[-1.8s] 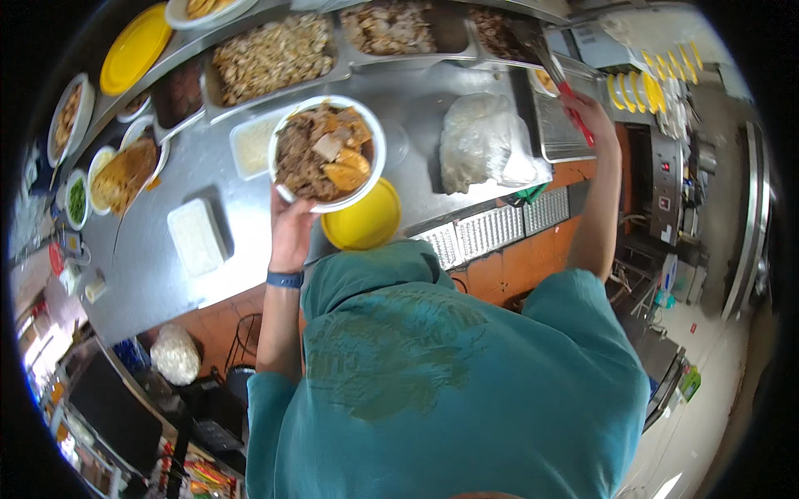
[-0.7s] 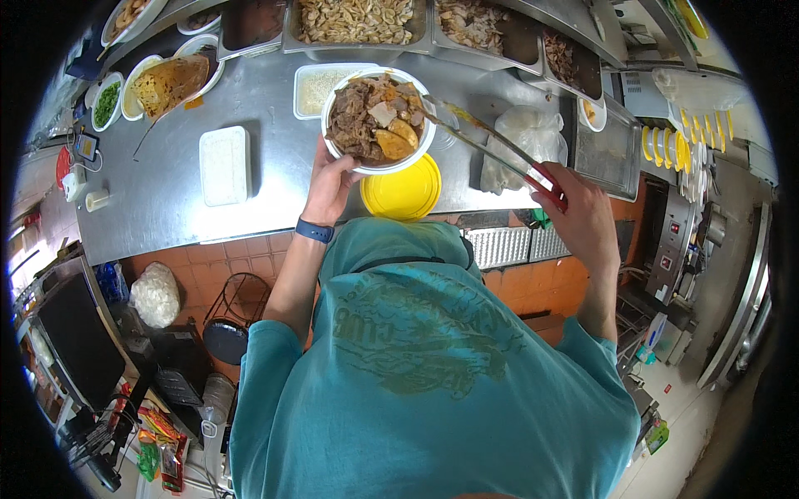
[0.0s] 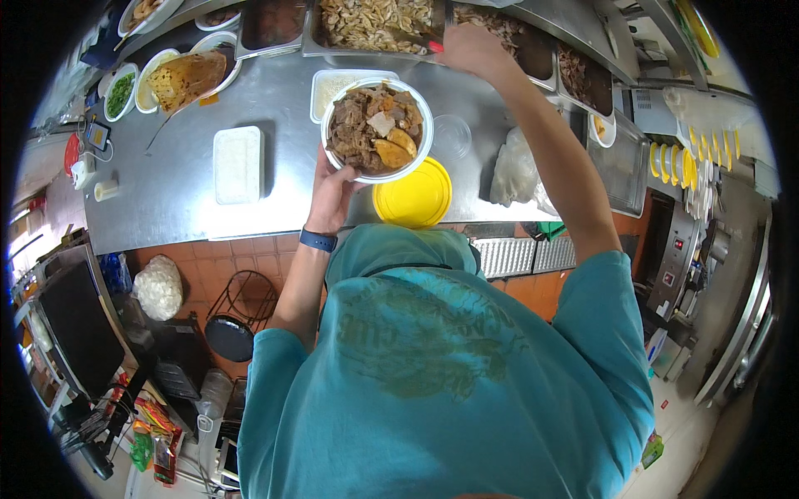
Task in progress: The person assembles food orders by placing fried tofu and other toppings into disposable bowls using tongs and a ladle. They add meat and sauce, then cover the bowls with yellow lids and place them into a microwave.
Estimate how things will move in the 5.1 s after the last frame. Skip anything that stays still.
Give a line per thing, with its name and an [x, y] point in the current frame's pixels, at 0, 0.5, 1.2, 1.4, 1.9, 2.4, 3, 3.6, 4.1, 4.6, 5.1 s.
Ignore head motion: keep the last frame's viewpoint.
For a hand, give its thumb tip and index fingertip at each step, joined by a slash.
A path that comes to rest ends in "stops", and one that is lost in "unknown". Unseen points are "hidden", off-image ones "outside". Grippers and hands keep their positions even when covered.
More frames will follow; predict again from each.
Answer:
white bowl of meat and tofu: [377, 130] [374, 125] [371, 126] [372, 125] [365, 129] [360, 133] [365, 125] [301, 164] [231, 179] [204, 166] [188, 151]
metal tongs with red handle: [422, 42] [471, 61] [466, 154] [480, 146] [467, 33] [481, 105] [480, 145] [453, 30] [458, 36] stops
left hand: [355, 172]/[338, 134] [356, 166]/[340, 133] [354, 166]/[338, 132] [354, 165]/[337, 133] [351, 174]/[331, 140] [351, 177]/[328, 147] [349, 168]/[328, 135] [295, 216]/[270, 181] [213, 220]/[204, 192] [189, 202]/[182, 174] [168, 180]/[168, 152]
right hand: [440, 57]/[460, 46] [473, 73]/[483, 77] [498, 208]/[508, 181] [505, 198]/[514, 170] [477, 58]/[485, 49] [504, 138]/[512, 130] [516, 192]/[516, 169] [456, 53]/[475, 39] [266, 183]/[273, 169] [237, 171]/[239, 168] [219, 84]/[236, 80]

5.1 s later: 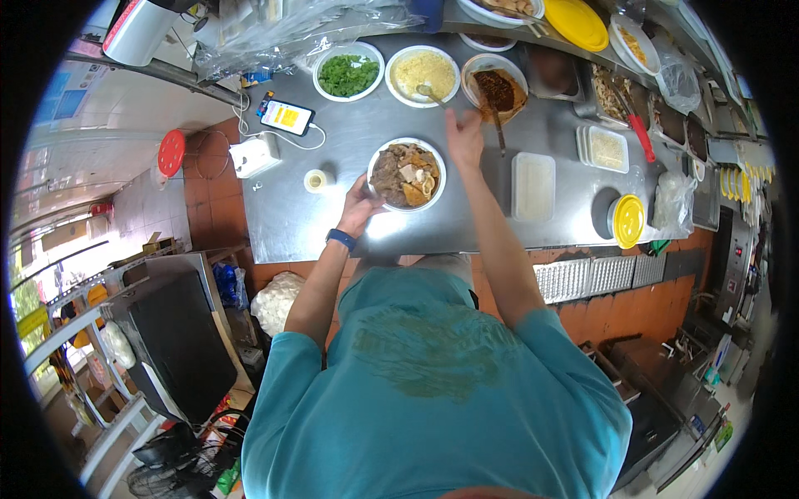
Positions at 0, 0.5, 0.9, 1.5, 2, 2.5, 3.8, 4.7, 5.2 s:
white bowl of meat and tofu: [407, 175] [391, 151] [386, 138] [387, 137] [388, 138] [387, 155] [384, 155] [395, 169] [395, 169]
metal spoon: [436, 100] [432, 71] [421, 94] [434, 114] [427, 88] hidden [425, 94] stops
round yellow lid: [576, 22] [576, 22] [576, 22] [576, 22] [576, 22] [576, 22] [576, 22] [568, 14] [560, 15]
pinch of chopped green onions: hidden hidden hidden hidden hidden [369, 81] [397, 153] [386, 166] [386, 166]
left hand: [384, 201]/[376, 172] [377, 182]/[369, 154] [374, 172]/[365, 146] [373, 170]/[365, 144] [377, 171]/[368, 145] [378, 189]/[366, 163] [375, 180]/[368, 156] [370, 203]/[358, 182] [377, 241]/[372, 227]
right hand: [451, 117]/[463, 117] [446, 86]/[446, 82] [439, 106]/[438, 102] [451, 130]/[449, 126] [444, 100]/[449, 93] [369, 82]/[365, 74] [398, 143]/[405, 134] [565, 35]/[568, 27] [565, 37]/[563, 27]

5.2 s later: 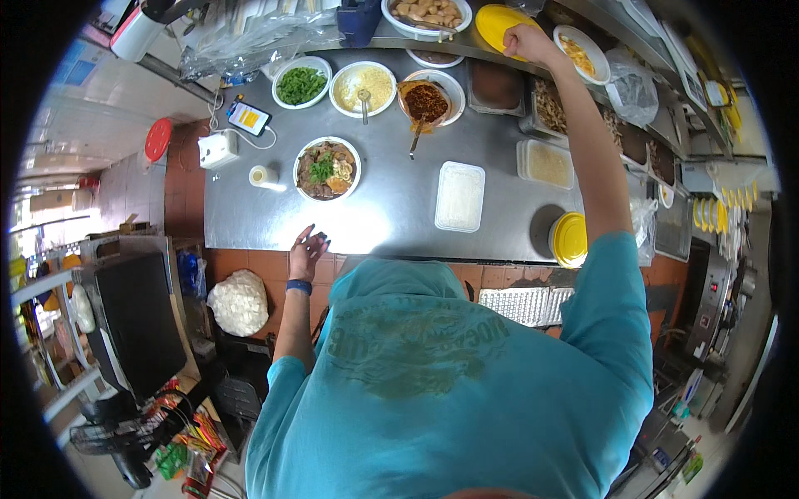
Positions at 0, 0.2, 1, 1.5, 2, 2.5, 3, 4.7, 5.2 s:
white bowl of meat and tofu: [327, 170] [327, 170] [327, 170] [333, 175] [334, 184] [332, 186] [353, 197] hidden hidden
round yellow lid: [508, 31] [511, 32] [332, 168] [337, 175] [339, 185] [337, 183] [356, 192] hidden hidden
left hand: [313, 239]/[311, 227] [314, 240]/[314, 227] [297, 179]/[299, 172] [310, 170]/[313, 163] [334, 150]/[337, 152] [324, 210]/[317, 202] [236, 93]/[217, 78] unknown
right hand: [510, 52]/[511, 43] [525, 40]/[526, 31] [372, 167]/[372, 162] [368, 168]/[372, 164] [344, 149]/[353, 152] [355, 211]/[359, 201] [377, 214]/[374, 207] unknown

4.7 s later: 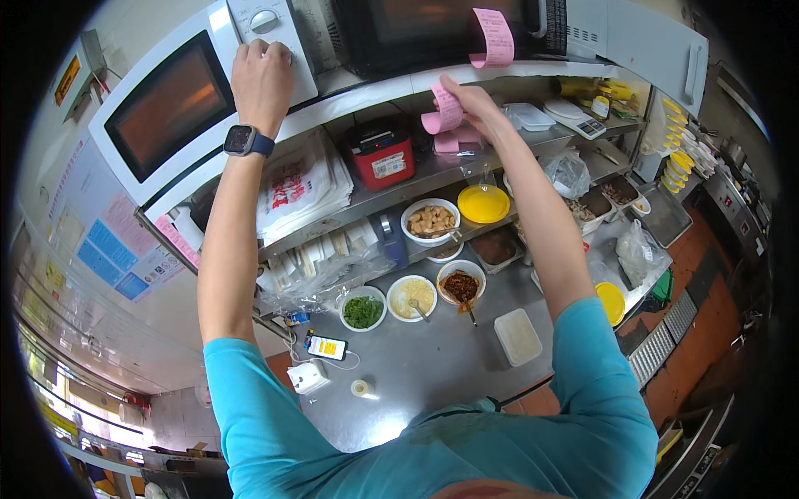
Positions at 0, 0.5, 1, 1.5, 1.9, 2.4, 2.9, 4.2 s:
pink order ticket: [443, 109] [438, 110] [310, 24] [295, 48] hidden hidden hidden hidden
left hand: [285, 54]/[281, 46] [287, 66]/[294, 61] [278, 68]/[281, 58] [321, 182]/[317, 171] [555, 388]/[563, 386] [651, 349]/[649, 354] [699, 302]/[694, 306] [724, 168]/[724, 168]
right hand: [443, 79]/[440, 96] [425, 78]/[426, 91] outside [509, 292]/[508, 288] [592, 452]/[589, 458] [650, 370]/[645, 372] [648, 428]/[647, 428] [731, 255]/[731, 257]

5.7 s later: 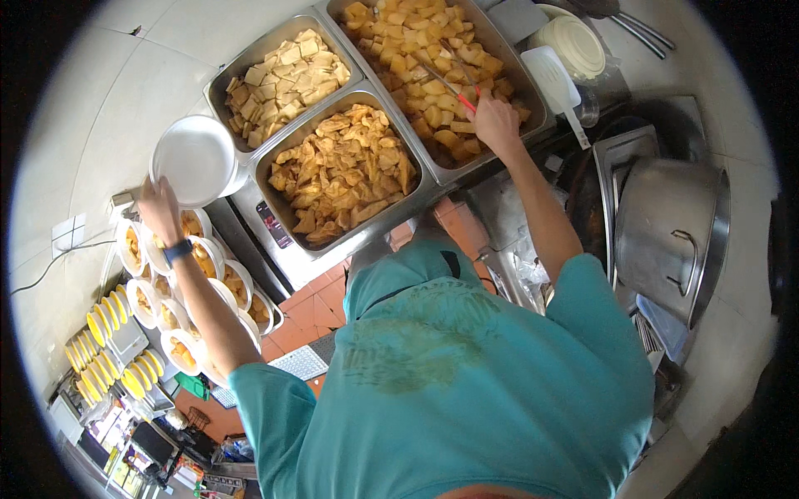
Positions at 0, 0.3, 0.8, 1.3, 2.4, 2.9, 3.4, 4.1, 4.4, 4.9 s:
white disposable bowl: [194, 161] [285, 184] [345, 150] [363, 116] [318, 157] [290, 193] [279, 188] [273, 174] [281, 214] [290, 221]
metal tongs with red handle: [452, 85] [451, 84] [464, 96] [467, 107] [443, 92] [300, 82] [291, 91] [326, 89] [324, 108] [277, 110]
left hand: [163, 179]/[157, 178] [256, 215]/[257, 206] [318, 165]/[311, 146] [321, 115]/[330, 107] [277, 167]/[285, 154] [255, 219]/[264, 201] [245, 215]/[255, 197] [236, 201]/[247, 182] [245, 243]/[256, 223] [255, 253]/[264, 234]
right hand: [466, 113]/[488, 97] [468, 111]/[483, 98] [469, 115]/[471, 124] [489, 151]/[494, 147] [487, 118]/[493, 123] [317, 90]/[351, 85] [307, 100]/[335, 96] [372, 112]/[387, 113] [352, 119]/[377, 108] [297, 106]/[316, 86]

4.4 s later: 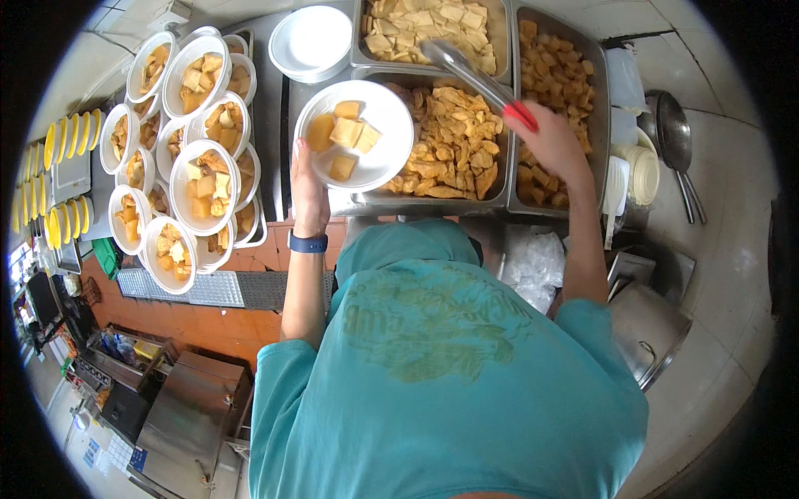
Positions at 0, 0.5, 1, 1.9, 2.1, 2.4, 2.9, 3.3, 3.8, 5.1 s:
white disposable bowl: [355, 136] [358, 150] [359, 119] [361, 122] [379, 120] [360, 119] [136, 88] [121, 100] [114, 103] [114, 103]
metal tongs with red handle: [481, 84] [427, 46] [510, 117] [500, 153] [470, 157] [526, 128] [481, 131] [480, 158] [419, 150] [468, 143]
white disposable bowl: [311, 41] [311, 41] [311, 41] [311, 41] [311, 41] [311, 41] [311, 41] [311, 41] [319, 40] [310, 126]
left hand: [301, 139]/[317, 127] [304, 157]/[317, 143] [304, 123]/[320, 111] [312, 120]/[322, 108] [326, 114]/[341, 104] [296, 126]/[312, 107] [119, 121]/[122, 120] [108, 129]/[107, 147] [298, 20]/[301, 7] [274, 143]/[256, 125]
right hand: [503, 114]/[517, 119] [453, 60]/[474, 58] [541, 161]/[556, 152] [528, 201]/[539, 196] [518, 210]/[527, 203] [558, 193]/[558, 190] [507, 184]/[507, 187] [499, 208]/[500, 214] [443, 186]/[468, 177] [488, 177]/[503, 173]

